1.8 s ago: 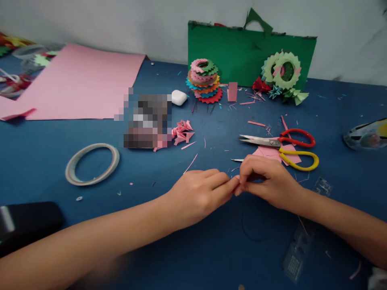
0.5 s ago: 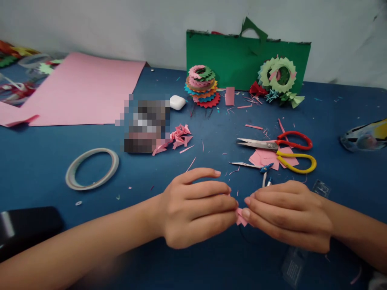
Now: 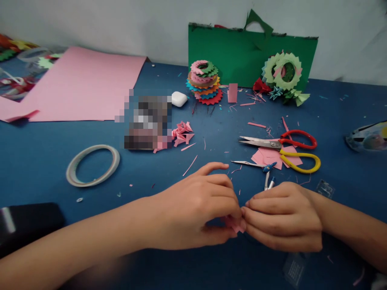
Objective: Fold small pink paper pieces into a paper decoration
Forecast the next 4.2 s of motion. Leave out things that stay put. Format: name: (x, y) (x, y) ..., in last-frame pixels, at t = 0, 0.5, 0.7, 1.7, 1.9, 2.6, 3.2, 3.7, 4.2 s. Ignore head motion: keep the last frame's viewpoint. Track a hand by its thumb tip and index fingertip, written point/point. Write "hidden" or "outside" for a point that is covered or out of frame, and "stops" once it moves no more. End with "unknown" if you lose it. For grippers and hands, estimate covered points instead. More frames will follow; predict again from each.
left hand: (237, 228)/(238, 231) (239, 224)/(238, 228) (237, 223)/(236, 227) (235, 233)/(234, 234) (237, 237)/(233, 234) (235, 239)/(231, 234) (235, 228)/(233, 229) (234, 222)/(233, 223) (232, 227)/(233, 229)
right hand: (252, 236)/(245, 230) (251, 238)/(244, 228) (250, 233)/(245, 226) (253, 240)/(245, 231) (253, 244)/(245, 231) (249, 226)/(244, 231) (256, 222)/(241, 224) (252, 219)/(242, 221) (251, 235)/(248, 227)

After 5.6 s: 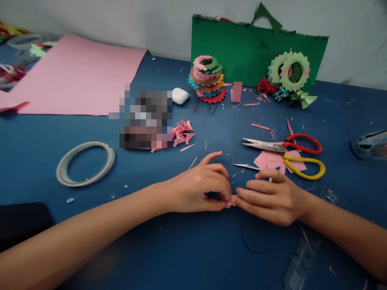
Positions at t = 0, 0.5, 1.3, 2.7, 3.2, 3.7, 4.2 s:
left hand: (229, 203)/(227, 205) (232, 207)/(231, 206) (231, 211)/(229, 208) (233, 205)/(229, 200) (233, 212)/(229, 206) (231, 202)/(232, 205) (231, 207)/(231, 209)
right hand: (243, 203)/(237, 201) (249, 210)/(241, 205) (245, 206)/(237, 208) (241, 199)/(241, 198) (237, 208)/(240, 200) (238, 201)/(238, 199) (242, 205)/(243, 207)

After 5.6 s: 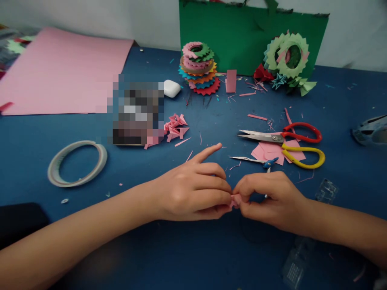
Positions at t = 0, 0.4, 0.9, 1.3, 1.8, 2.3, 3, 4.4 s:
small pink paper piece: (235, 201) (236, 197) (238, 195) (233, 182) (233, 189) (235, 186) (237, 179) (241, 195)
left hand: (232, 205)/(232, 204) (230, 204)/(229, 205) (230, 201)/(232, 200) (227, 187)/(228, 186) (228, 192)/(228, 194) (226, 189)/(229, 185) (223, 181)/(229, 181) (233, 200)/(240, 201)
right hand: (239, 202)/(245, 207) (237, 201)/(250, 202) (237, 202)/(257, 195) (238, 187)/(236, 181) (233, 192)/(233, 191) (238, 186)/(237, 186) (236, 180)/(234, 177) (248, 201)/(241, 199)

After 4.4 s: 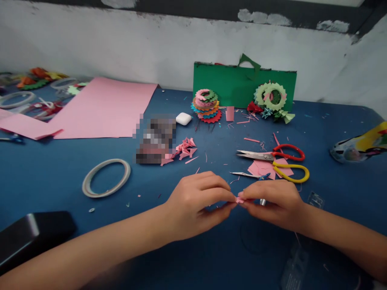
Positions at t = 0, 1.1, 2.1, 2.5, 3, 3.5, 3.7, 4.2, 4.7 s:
small pink paper piece: (239, 200) (241, 197) (244, 209) (243, 210) (241, 207) (239, 200) (237, 185) (240, 190) (241, 202)
left hand: (233, 203)/(238, 204) (235, 195)/(238, 194) (230, 218)/(236, 221) (235, 215)/(240, 220) (234, 210)/(243, 206) (232, 204)/(237, 200) (232, 191)/(229, 187) (234, 196)/(232, 191) (238, 207)/(237, 199)
right hand: (244, 205)/(239, 202) (240, 193)/(237, 195) (263, 213)/(255, 217) (257, 219)/(250, 213) (245, 207)/(240, 210) (239, 201)/(237, 205) (244, 190)/(240, 186) (257, 188)/(244, 184) (262, 203)/(245, 204)

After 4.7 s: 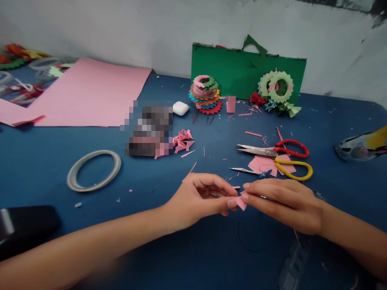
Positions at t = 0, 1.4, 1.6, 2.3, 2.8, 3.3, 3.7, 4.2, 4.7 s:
small pink paper piece: (241, 201) (244, 209) (243, 212) (241, 206) (245, 206) (246, 204) (245, 202) (241, 204) (241, 196)
left hand: (237, 207)/(236, 198) (235, 218)/(236, 212) (236, 218)/(237, 212) (231, 213)/(240, 223) (232, 214)/(241, 222) (232, 213)/(243, 219) (232, 211)/(241, 217) (232, 216)/(240, 222) (239, 202)/(235, 196)
right hand: (264, 204)/(245, 204) (289, 239)/(249, 230) (288, 242)/(250, 229) (261, 216)/(247, 215) (263, 218)/(256, 223) (264, 217)/(261, 228) (263, 215)/(260, 226) (258, 218)/(252, 228) (251, 206)/(251, 214)

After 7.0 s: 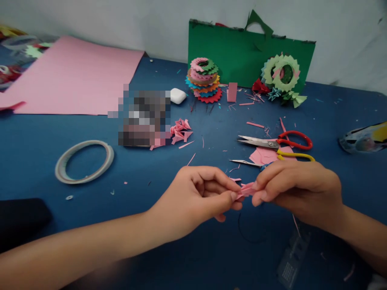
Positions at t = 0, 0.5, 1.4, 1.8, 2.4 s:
small pink paper piece: (246, 191) (242, 189) (243, 194) (242, 196) (240, 185)
left hand: (242, 195)/(239, 193) (243, 191)/(239, 189) (243, 199)/(241, 200) (243, 197)/(242, 197) (242, 185)/(237, 183)
right hand: (259, 196)/(263, 204) (250, 195)/(253, 198) (250, 192)/(245, 192) (245, 194)/(246, 186) (253, 196)/(248, 198)

